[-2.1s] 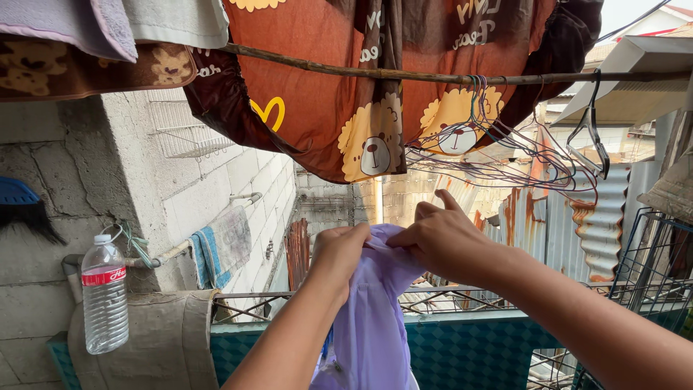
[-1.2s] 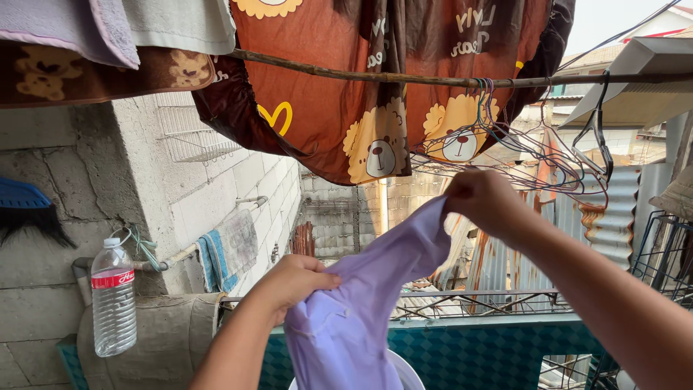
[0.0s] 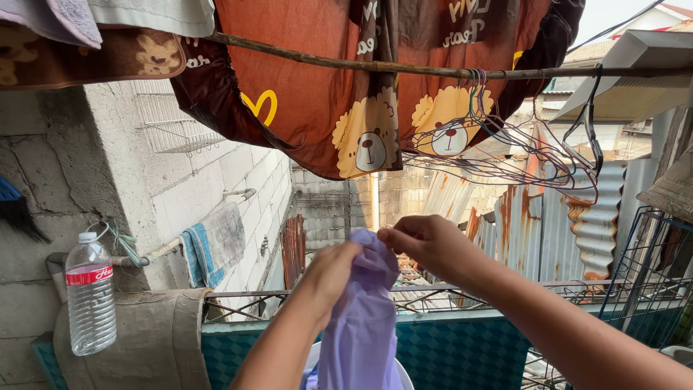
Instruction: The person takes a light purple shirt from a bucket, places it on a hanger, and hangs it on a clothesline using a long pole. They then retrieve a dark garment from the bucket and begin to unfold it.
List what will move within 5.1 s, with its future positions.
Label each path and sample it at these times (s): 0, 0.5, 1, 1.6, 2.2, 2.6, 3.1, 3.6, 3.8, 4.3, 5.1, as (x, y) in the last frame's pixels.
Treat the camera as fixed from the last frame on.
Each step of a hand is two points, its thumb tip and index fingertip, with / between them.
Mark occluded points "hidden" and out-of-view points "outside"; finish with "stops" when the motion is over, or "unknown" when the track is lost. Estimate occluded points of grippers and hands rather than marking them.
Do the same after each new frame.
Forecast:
light purple shirt with blue collar: (361, 325) (364, 328) (381, 337) (382, 333) (352, 309) (403, 334) (382, 324) (393, 320) (387, 311) (374, 334) (339, 302)
left hand: (354, 249)/(370, 264) (365, 260)/(359, 282) (390, 264)/(387, 278) (387, 280)/(387, 270) (341, 272)/(334, 250) (403, 270)/(395, 281) (365, 255)/(371, 272) (396, 279)/(382, 258) (393, 291)/(391, 284) (378, 275)/(386, 264) (317, 171)/(315, 139)
right hand: (385, 241)/(393, 252) (417, 245)/(428, 249) (406, 272)/(395, 265) (402, 270)/(393, 276) (455, 220)/(454, 237) (413, 237)/(412, 247) (399, 243)/(397, 232) (405, 233)/(401, 239) (454, 174)/(446, 180) (406, 262)/(410, 265) (367, 247)/(371, 228)

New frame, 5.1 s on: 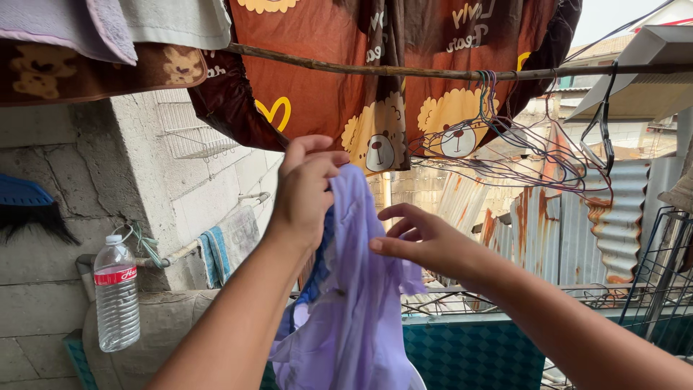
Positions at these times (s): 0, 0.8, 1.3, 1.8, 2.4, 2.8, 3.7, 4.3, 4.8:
light purple shirt with blue collar: (352, 298) (401, 290) (379, 313) (374, 283) (361, 271) (361, 269) (348, 263) (371, 257) (346, 249)
teal wire hanger: (548, 152) (548, 152) (548, 152) (546, 154) (491, 121) (489, 171) (438, 132) (435, 206) (422, 154)
left hand: (331, 172)/(328, 143) (345, 281)/(335, 267) (357, 213)/(366, 213) (369, 203)/(368, 206) (355, 200)/(350, 202) (360, 203)/(355, 204) (334, 154)/(328, 151) (397, 149)/(391, 152) (407, 109)/(390, 118)
right hand: (379, 245)/(383, 228) (428, 168)/(412, 183) (433, 215)/(433, 225) (531, 157)/(535, 157) (513, 100)/(516, 104) (512, 140)/(514, 137) (501, 113)/(503, 106) (481, 200)/(486, 197) (515, 156)/(518, 142)

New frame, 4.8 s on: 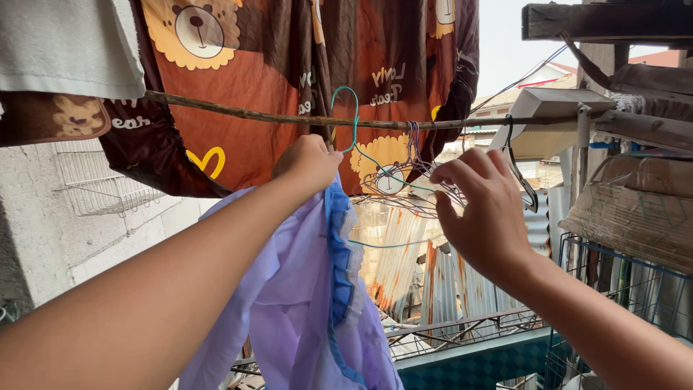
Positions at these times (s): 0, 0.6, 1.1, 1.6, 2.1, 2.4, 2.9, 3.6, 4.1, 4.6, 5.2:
light purple shirt with blue collar: (292, 298) (276, 309) (293, 315) (306, 322) (337, 309) (363, 273) (301, 268) (322, 217) (305, 273) (316, 284) (345, 272)
teal wire hanger: (357, 195) (270, 181) (249, 210) (273, 216) (325, 207) (320, 169) (311, 159) (322, 105) (348, 179) stops
left hand: (339, 154)/(324, 163) (253, 159)/(228, 172) (218, 207)/(191, 215) (243, 204)/(224, 206) (293, 180)/(277, 185) (259, 215)/(269, 235) (290, 266)/(269, 236) (289, 142)/(294, 150) (259, 244)/(274, 252) (242, 270)/(225, 273) (361, 233)/(352, 251)
right hand: (435, 196)/(435, 183) (380, 313)/(397, 311) (398, 218)/(411, 210) (351, 225)/(349, 223) (333, 193)/(336, 202) (312, 148)/(313, 148) (276, 123)/(275, 126) (301, 86)/(287, 80) (341, 198)/(332, 198) (375, 264)/(366, 260) (345, 225)/(334, 226)

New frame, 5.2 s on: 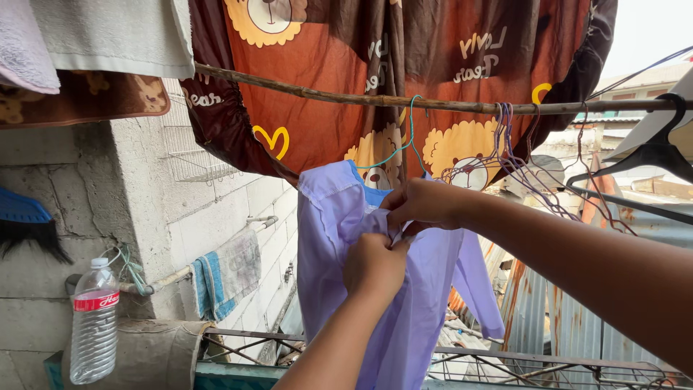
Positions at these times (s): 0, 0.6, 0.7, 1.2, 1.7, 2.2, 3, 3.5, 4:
light purple shirt with blue collar: (384, 282) (388, 277) (386, 277) (388, 275) (381, 275) (392, 282) (383, 283) (375, 278) (377, 264)
left hand: (409, 241)/(396, 260) (401, 253)/(388, 269) (398, 253)/(383, 274) (397, 259)/(377, 258) (398, 255)/(387, 261) (376, 190)/(350, 173) (338, 182)/(334, 179) (330, 184)/(327, 178) (315, 162)/(314, 159)
right hand: (392, 229)/(381, 228) (404, 242)/(387, 240) (400, 241)/(381, 239) (398, 248)/(375, 245) (399, 244)/(371, 232) (402, 249)/(390, 248) (442, 205)/(445, 188) (430, 196)/(455, 190) (442, 153)/(437, 164)

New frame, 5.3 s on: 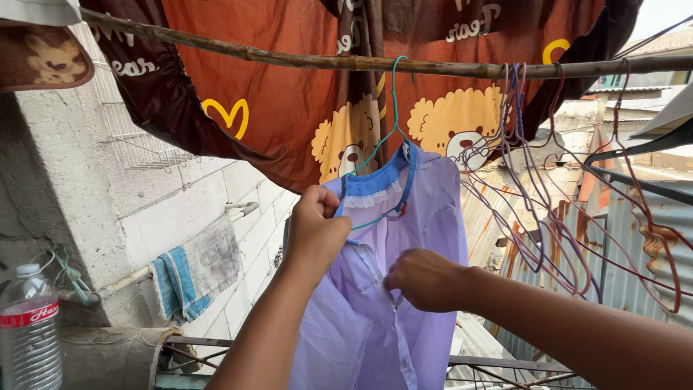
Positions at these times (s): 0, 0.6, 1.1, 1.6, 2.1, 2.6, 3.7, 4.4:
light purple shirt with blue collar: (384, 282) (385, 287) (377, 284) (369, 282) (371, 280) (369, 277) (389, 279) (365, 273)
teal wire hanger: (392, 173) (392, 173) (392, 173) (392, 173) (392, 173) (392, 173) (398, 162) (370, 142)
left hand: (342, 223)/(336, 207) (360, 265)/(356, 245) (377, 290)/(362, 288) (369, 306)/(364, 299) (391, 339)/(389, 320) (402, 278)/(393, 290) (395, 274)/(385, 280) (302, 158)/(296, 167)
right hand: (407, 287)/(403, 291) (402, 304)/(395, 304) (374, 282)/(365, 278) (373, 293)/(350, 269) (402, 275)/(377, 248) (400, 266)/(373, 245) (407, 155)/(411, 154) (389, 118)/(395, 129)

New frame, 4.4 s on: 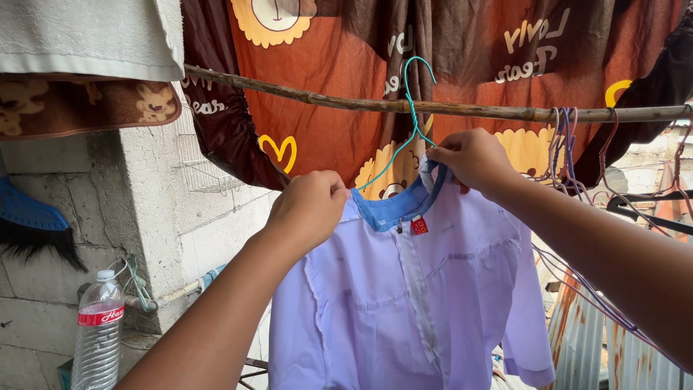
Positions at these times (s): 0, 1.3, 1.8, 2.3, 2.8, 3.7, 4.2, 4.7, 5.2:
light purple shirt with blue collar: (401, 303) (297, 324) (334, 328) (322, 321) (315, 317) (302, 313) (494, 331) outside outside
teal wire hanger: (412, 179) (255, 194) (358, 205) (352, 202) (334, 197) (358, 175) (461, 170) outside hidden
left hand: (348, 190)/(341, 197) (186, 208)/(179, 215) (282, 207)/(278, 212) (281, 202)/(275, 207) (253, 196)/(249, 205) (301, 180)/(311, 183) (357, 211)/(336, 180) (447, 249)/(433, 210) (409, 290)/(422, 226)
right hand: (431, 154)/(437, 163) (427, 232)/(424, 235) (392, 232)/(396, 216) (408, 227)/(410, 217) (440, 256)/(419, 232) (353, 169)/(348, 195) (533, 204)/(516, 193) outside unknown

